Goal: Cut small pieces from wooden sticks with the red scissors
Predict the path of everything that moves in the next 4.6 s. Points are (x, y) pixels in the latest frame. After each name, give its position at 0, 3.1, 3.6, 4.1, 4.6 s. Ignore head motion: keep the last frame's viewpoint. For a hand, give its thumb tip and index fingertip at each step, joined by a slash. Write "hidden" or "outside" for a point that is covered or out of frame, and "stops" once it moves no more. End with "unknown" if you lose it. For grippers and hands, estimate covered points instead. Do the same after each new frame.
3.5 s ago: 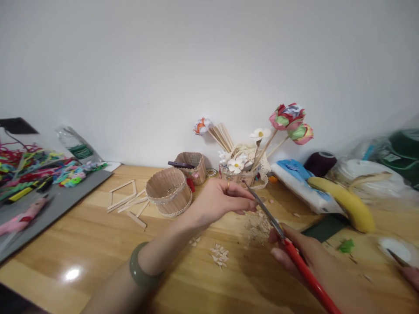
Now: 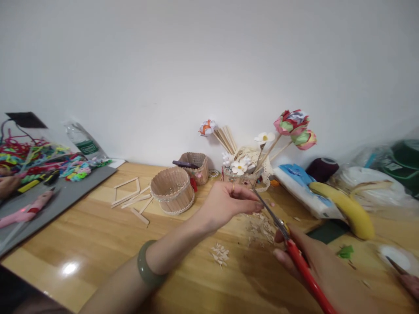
red and yellow handled scissors: (290, 244) hidden (337, 300) (329, 287) (346, 241)
small wooden stick piece: (263, 206) (275, 284) hidden hidden hidden
left hand: (268, 208)/(263, 205) (273, 287)/(291, 292) (244, 245)/(242, 242) unknown

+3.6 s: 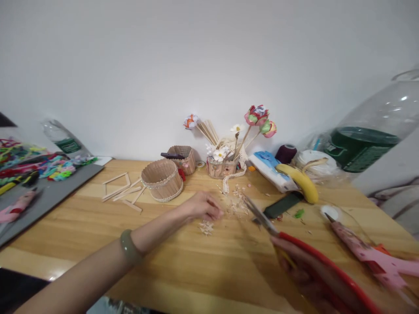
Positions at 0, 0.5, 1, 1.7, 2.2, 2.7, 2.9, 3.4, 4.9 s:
red and yellow handled scissors: (283, 238) (279, 232) (285, 195) (274, 191) (263, 202) (268, 199) (266, 202) (251, 215) hidden
small wooden stick piece: hidden hidden hidden hidden (239, 202) (241, 204) (235, 192) (230, 184) (229, 192)
right hand: (272, 246)/(289, 269) (272, 239)/(273, 261) (265, 194)/(271, 215) (250, 194)/(256, 199) (239, 202)/(245, 203) (238, 202)/(248, 206) (233, 208)/(238, 208) (235, 216)/(236, 220) unknown

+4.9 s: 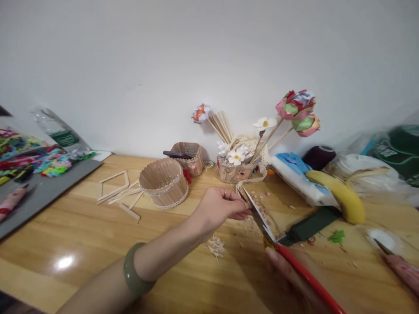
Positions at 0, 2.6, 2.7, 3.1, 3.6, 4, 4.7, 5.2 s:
red and yellow handled scissors: hidden hidden (339, 236) (306, 216) (306, 221) (304, 222) (304, 219) (271, 234)
small wooden stick piece: (250, 208) (253, 208) (256, 211) (255, 214) (258, 222) (259, 228) (254, 217) (239, 190)
left hand: (251, 206)/(250, 209) (256, 210)/(250, 211) (259, 213)/(253, 213) (257, 211)/(253, 213) (258, 220)/(256, 221) (258, 228)/(258, 228) (255, 217)/(252, 218) (240, 192)/(238, 192)

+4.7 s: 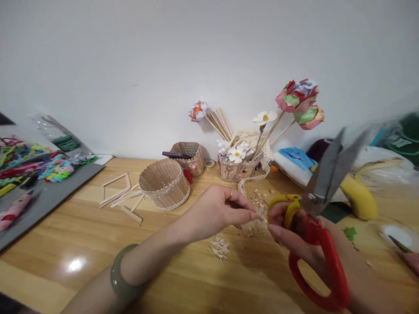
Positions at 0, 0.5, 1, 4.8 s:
red and yellow handled scissors: (313, 218) (277, 235) (275, 238) hidden
small wooden stick piece: (259, 217) (241, 190) (243, 192) hidden
left hand: (259, 218)/(256, 218) (242, 191)/(240, 192) (243, 193)/(241, 195) (253, 212)/(257, 215)
right hand: (267, 227)/(273, 230) (255, 241)/(254, 241) (251, 245)/(258, 254) unknown

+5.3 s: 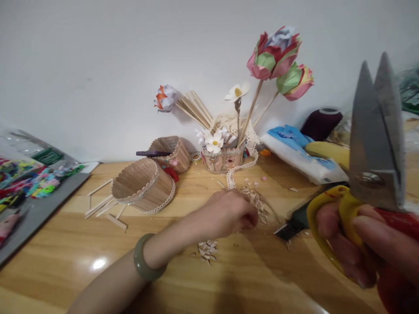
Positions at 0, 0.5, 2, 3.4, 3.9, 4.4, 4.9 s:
red and yellow handled scissors: hidden (375, 207) (320, 220) (284, 246) stops
small wooden stick piece: hidden (250, 202) (263, 231) (234, 196) stops
left hand: (250, 224)/(254, 226) (248, 206)/(252, 202) (263, 232)/(261, 231) (235, 193)/(229, 195) (237, 194)/(230, 194) (235, 192)/(233, 194) (236, 193)/(232, 197)

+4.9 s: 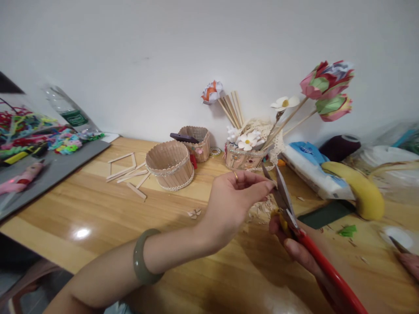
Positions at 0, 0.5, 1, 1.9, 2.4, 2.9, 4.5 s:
right hand: (273, 236)/(275, 241) (271, 239)/(280, 247) (269, 234)/(287, 248) (272, 226)/(288, 243) (279, 238)/(283, 249) (272, 229)/(288, 248) (274, 227)/(292, 249)

